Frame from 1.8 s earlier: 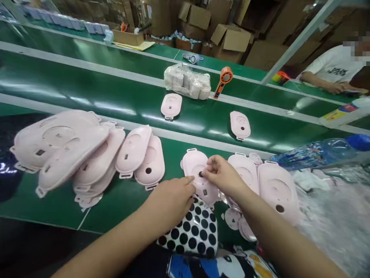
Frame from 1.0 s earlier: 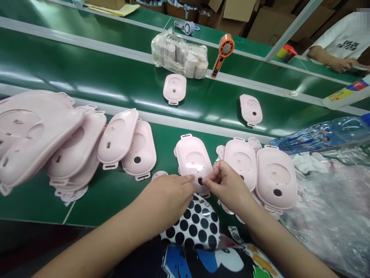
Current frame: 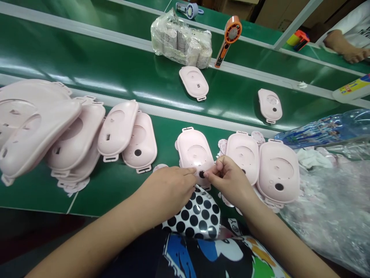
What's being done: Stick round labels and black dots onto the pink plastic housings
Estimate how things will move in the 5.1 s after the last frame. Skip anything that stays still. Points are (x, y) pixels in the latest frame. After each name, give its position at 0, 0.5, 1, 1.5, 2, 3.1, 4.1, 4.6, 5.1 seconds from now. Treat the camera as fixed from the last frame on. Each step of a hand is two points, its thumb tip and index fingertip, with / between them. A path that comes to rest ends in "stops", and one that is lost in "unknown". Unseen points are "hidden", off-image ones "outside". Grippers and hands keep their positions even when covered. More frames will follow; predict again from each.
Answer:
sheet of black dot stickers: (195, 215) (196, 213) (194, 212) (189, 216) (191, 215) (189, 208) (190, 210) (190, 211) (191, 214)
round pink label: hidden hidden hidden hidden (228, 145) hidden (197, 156) stops
left hand: (190, 185)/(195, 184) (193, 186)/(194, 185) (189, 187)/(191, 186) (185, 187)/(188, 186) (185, 186)/(190, 185) (185, 175)/(186, 177) (186, 174)/(184, 179) (187, 180)/(183, 184) (185, 182)/(182, 186)
right hand: (206, 173)/(219, 171) (207, 172)/(220, 172) (205, 169)/(215, 163) (225, 148)/(222, 147) (236, 140)/(221, 136) (194, 155)/(189, 154) (206, 155)/(202, 159) (204, 155)/(201, 158) (217, 143)/(210, 147)

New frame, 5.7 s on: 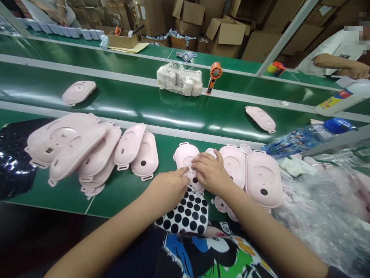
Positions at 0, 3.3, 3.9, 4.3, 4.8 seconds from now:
sheet of black dot stickers: (186, 213) (189, 208) (186, 219) (190, 226) (172, 245)
right hand: (200, 169)/(192, 170) (194, 220)/(190, 201) (199, 217)/(196, 222) (196, 230)/(189, 196) outside/(182, 202)

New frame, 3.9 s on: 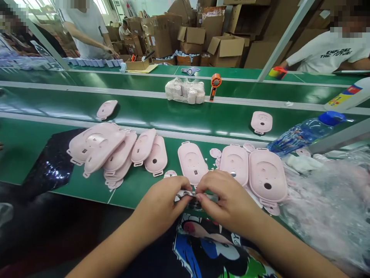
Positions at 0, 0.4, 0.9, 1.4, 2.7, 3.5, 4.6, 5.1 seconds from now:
sheet of black dot stickers: (190, 198) (192, 202) (178, 212) (179, 207) (191, 221) (193, 257) (181, 201) (183, 202)
black dot sticker: hidden hidden hidden hidden hidden (187, 203) (196, 172) (196, 172)
left hand: (187, 193)/(190, 193) (177, 210)/(183, 219) outside (127, 259)/(146, 161) (168, 202)/(165, 179) (188, 206)/(194, 191) (173, 184)/(180, 186) (175, 186)/(182, 188)
right hand: (200, 196)/(198, 199) (198, 207)/(192, 182) (197, 252)/(186, 182) (218, 232)/(209, 239) (223, 201)/(217, 177) (196, 217)/(191, 217) (199, 174)/(198, 176) (200, 174)/(197, 174)

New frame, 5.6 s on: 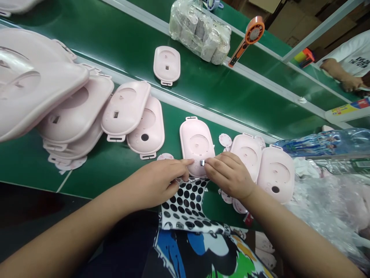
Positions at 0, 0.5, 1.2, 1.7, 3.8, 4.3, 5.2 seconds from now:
sheet of black dot stickers: (185, 205) (184, 204) (186, 206) (186, 210) (108, 186) (195, 232) (194, 198)
pink plastic housing: (166, 65) (166, 65) (166, 65) (166, 65) (222, 146) (224, 151) (224, 151)
black dot sticker: hidden hidden hidden hidden hidden (222, 180) (226, 167)
left hand: (174, 180)/(182, 185) (174, 180)/(181, 187) (174, 181)/(182, 187) (171, 182)/(183, 186) (111, 142)/(77, 92) (215, 179)/(199, 153) (203, 173)/(220, 169)
right hand: (208, 167)/(204, 169) (207, 169)/(203, 171) (206, 170)/(204, 171) (207, 161)/(209, 145) (228, 147)/(226, 154) (245, 195)/(227, 180) (233, 170)/(232, 160)

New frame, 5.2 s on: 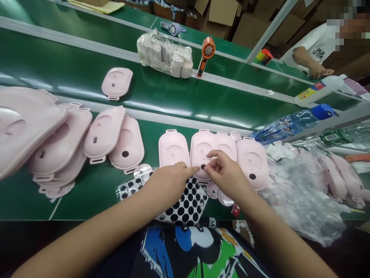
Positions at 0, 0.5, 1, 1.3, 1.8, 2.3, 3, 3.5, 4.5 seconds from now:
sheet of black dot stickers: (176, 201) (178, 196) (175, 196) (174, 196) (173, 197) (149, 207) (108, 142) (91, 116) (120, 130)
round pink label: hidden hidden hidden hidden hidden hidden hidden (213, 190) (209, 150)
left hand: (181, 176)/(198, 170) (185, 170)/(193, 160) (184, 171)/(193, 160) (184, 171)/(193, 161) (182, 171)/(193, 161) (138, 175)/(150, 152) unknown
right hand: (208, 168)/(206, 159) (206, 167)/(208, 162) (205, 168)/(210, 163) (206, 168)/(210, 164) (208, 168)/(206, 161) (204, 170)/(201, 161) (213, 180)/(204, 166) (216, 196)/(214, 199) (214, 151)/(210, 143)

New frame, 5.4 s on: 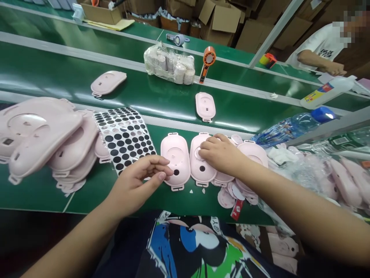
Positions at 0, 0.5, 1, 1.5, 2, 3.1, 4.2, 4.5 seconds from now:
pink plastic housing: (175, 160) (175, 160) (175, 160) (175, 160) (175, 160) (175, 160) (173, 155) (173, 146)
pink plastic housing: (205, 106) (205, 106) (217, 105) (199, 124) (152, 151) (128, 154) (109, 152) (96, 164)
round pink label: hidden hidden hidden hidden (230, 190) (173, 155) hidden hidden
left hand: (166, 172)/(169, 164) (156, 171)/(160, 165) (153, 169)/(159, 163) (180, 140)/(184, 131) (145, 152)/(137, 131) (129, 159)/(125, 141) (113, 157)/(111, 139) (106, 162)/(109, 143)
right hand: (206, 153)/(204, 157) (208, 157)/(205, 158) (219, 104)/(222, 106) (201, 125)/(200, 123) (244, 198)/(236, 193) (179, 163)/(172, 156) (170, 182)/(164, 155) (174, 164)/(172, 142)

